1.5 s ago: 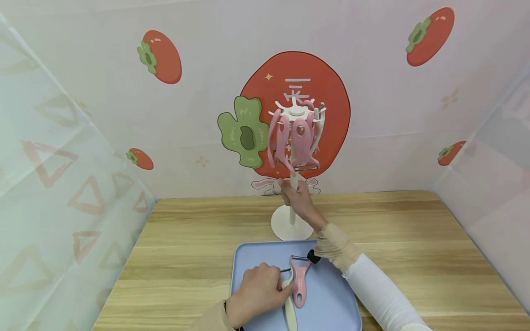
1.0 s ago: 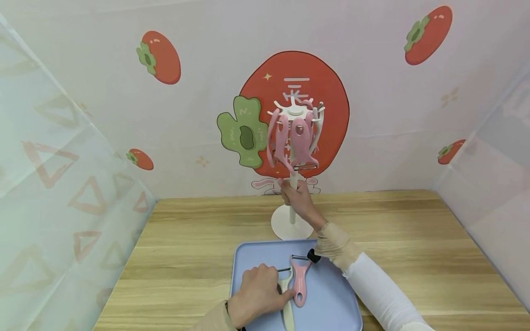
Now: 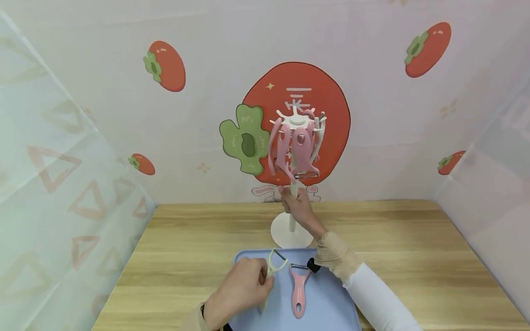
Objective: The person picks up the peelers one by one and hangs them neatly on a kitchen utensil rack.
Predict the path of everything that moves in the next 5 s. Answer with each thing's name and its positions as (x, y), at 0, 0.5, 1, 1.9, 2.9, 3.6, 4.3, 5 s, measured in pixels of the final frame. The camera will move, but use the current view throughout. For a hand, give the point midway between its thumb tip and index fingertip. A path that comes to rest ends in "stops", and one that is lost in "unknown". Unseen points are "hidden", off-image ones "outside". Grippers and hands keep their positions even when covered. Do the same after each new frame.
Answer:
cream vegetable peeler: (271, 270) (268, 246) (249, 216) (245, 151) (261, 130) (267, 123) (272, 126) (272, 128)
left hand: (266, 283) (265, 256) (249, 225) (249, 158) (263, 136) (269, 128) (273, 134) (270, 138)

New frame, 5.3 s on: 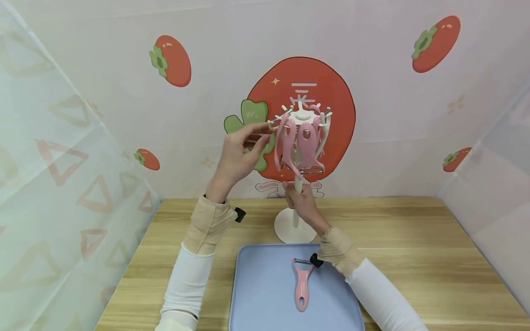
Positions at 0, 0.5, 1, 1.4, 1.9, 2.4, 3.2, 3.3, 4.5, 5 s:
left hand: (268, 133) (262, 154) (274, 186) (285, 208) (292, 230) (297, 246) (301, 268) (301, 271) (304, 278) (302, 280)

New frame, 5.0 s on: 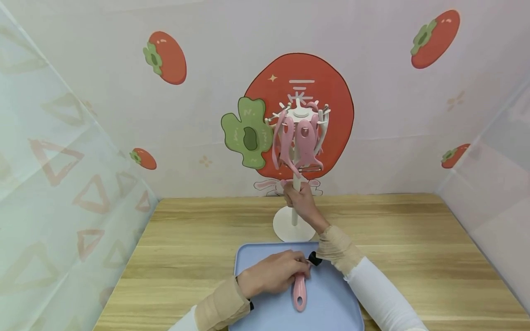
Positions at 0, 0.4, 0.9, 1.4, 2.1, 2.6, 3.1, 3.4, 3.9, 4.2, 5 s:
pink vegetable peeler: (299, 287) (300, 289) (298, 282) (289, 253) (268, 212) (257, 185) (251, 154) (253, 142) (258, 125) (260, 117) (281, 105)
left hand: (301, 278) (298, 282) (297, 277) (289, 260) (267, 220) (255, 191) (249, 161) (249, 149) (251, 131) (256, 125) (272, 121)

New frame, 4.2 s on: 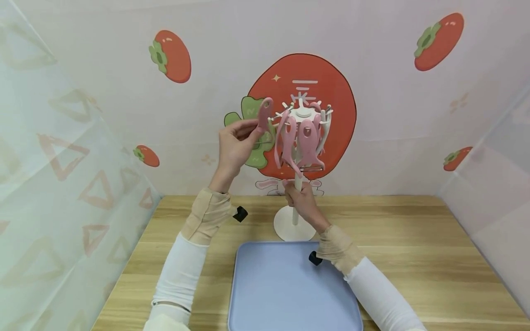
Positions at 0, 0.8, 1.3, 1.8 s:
pink vegetable peeler: (263, 117) (283, 104) (296, 102) (296, 102)
left hand: (259, 125) (275, 121) (281, 125) (282, 127)

